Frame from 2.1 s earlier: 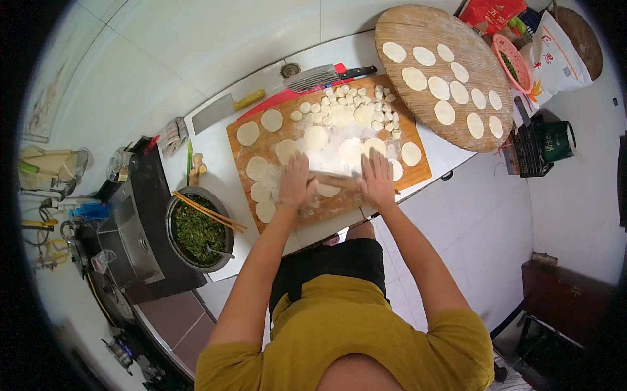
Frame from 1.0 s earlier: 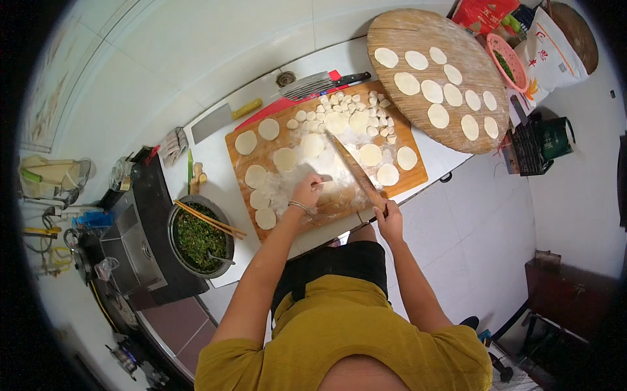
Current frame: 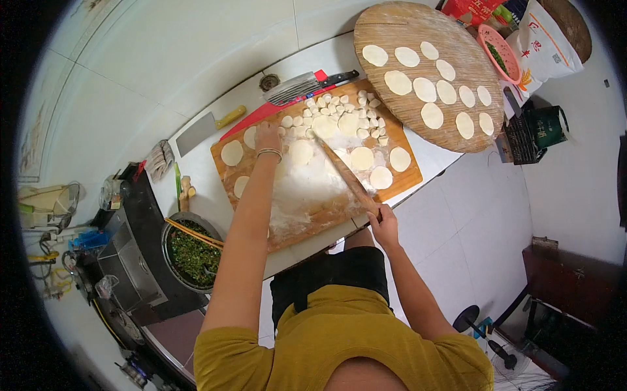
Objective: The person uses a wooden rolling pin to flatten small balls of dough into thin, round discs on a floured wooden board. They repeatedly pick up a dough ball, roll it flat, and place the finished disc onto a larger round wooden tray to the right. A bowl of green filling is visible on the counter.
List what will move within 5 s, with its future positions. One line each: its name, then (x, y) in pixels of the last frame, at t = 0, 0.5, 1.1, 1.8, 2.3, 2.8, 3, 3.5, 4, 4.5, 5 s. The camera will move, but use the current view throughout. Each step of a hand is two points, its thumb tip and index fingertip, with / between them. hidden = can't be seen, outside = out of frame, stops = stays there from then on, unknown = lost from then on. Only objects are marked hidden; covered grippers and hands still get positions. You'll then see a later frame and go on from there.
wooden rolling pin: (347, 175) (332, 184) (324, 201) (321, 182) (338, 170) (325, 209) (327, 195) (325, 213) (332, 200) (344, 178) (348, 172)
piece of white dough: (274, 128) (302, 193) (319, 194) (301, 203) (309, 180) (320, 207) (320, 207) (320, 207) (318, 206) (325, 196) (325, 198)
left hand: (277, 132)/(274, 127) (308, 195)/(304, 184) (306, 213)/(294, 190) (308, 202)/(292, 187) (318, 190)/(322, 176) (302, 212)/(292, 192) (305, 197)/(293, 174) (305, 217)/(291, 193) (325, 207)/(326, 195) (319, 194)/(319, 190) (316, 199)/(309, 175)
right hand: (368, 213)/(374, 207) (360, 211)/(365, 205) (345, 202)/(346, 179) (350, 205)/(354, 200) (364, 205)/(364, 209) (351, 216)/(353, 199) (348, 192)/(353, 168) (348, 211)/(350, 187) (352, 213)/(354, 202) (356, 200)/(353, 205) (362, 203)/(361, 206)

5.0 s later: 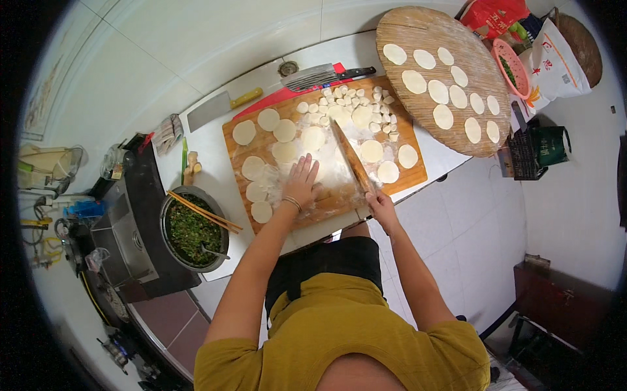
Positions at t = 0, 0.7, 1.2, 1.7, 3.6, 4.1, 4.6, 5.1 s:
wooden rolling pin: (356, 164) (336, 180) (334, 180) (347, 165) (343, 175) (390, 175) (399, 176) (381, 169)
piece of white dough: (331, 187) (330, 191) (330, 191) (332, 188) (339, 188) (369, 158) (388, 125) (388, 125)
left hand: (321, 188)/(317, 163) (315, 175)/(306, 150) (312, 172)/(300, 148) (335, 196)/(322, 173) (334, 183)/(336, 178) (367, 154)/(367, 147) (317, 124)/(311, 115) (313, 169)/(311, 162)
right hand: (367, 195)/(365, 199) (355, 180)/(364, 159) (355, 177)/(365, 156) (367, 197)/(373, 188) (362, 205)/(371, 199) (404, 209)/(416, 202) (413, 209)/(423, 202) (399, 202)/(408, 192)

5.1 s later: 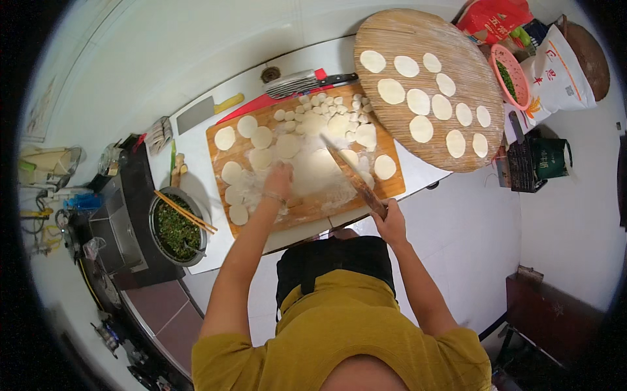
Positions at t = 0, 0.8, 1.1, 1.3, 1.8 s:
wooden rolling pin: (356, 179) (301, 200) (302, 188) (302, 204) (311, 184)
small piece of white dough: (285, 168) (294, 198) (294, 198) (294, 198) (297, 192)
left hand: (290, 174)/(289, 167) (287, 198)/(276, 173) (287, 185)/(275, 162) (284, 202)/(273, 180) (306, 198)/(298, 186)
right hand: (372, 213)/(382, 203) (319, 200)/(326, 176) (321, 182)/(330, 160) (318, 207)/(325, 192) (325, 207)/(323, 210)

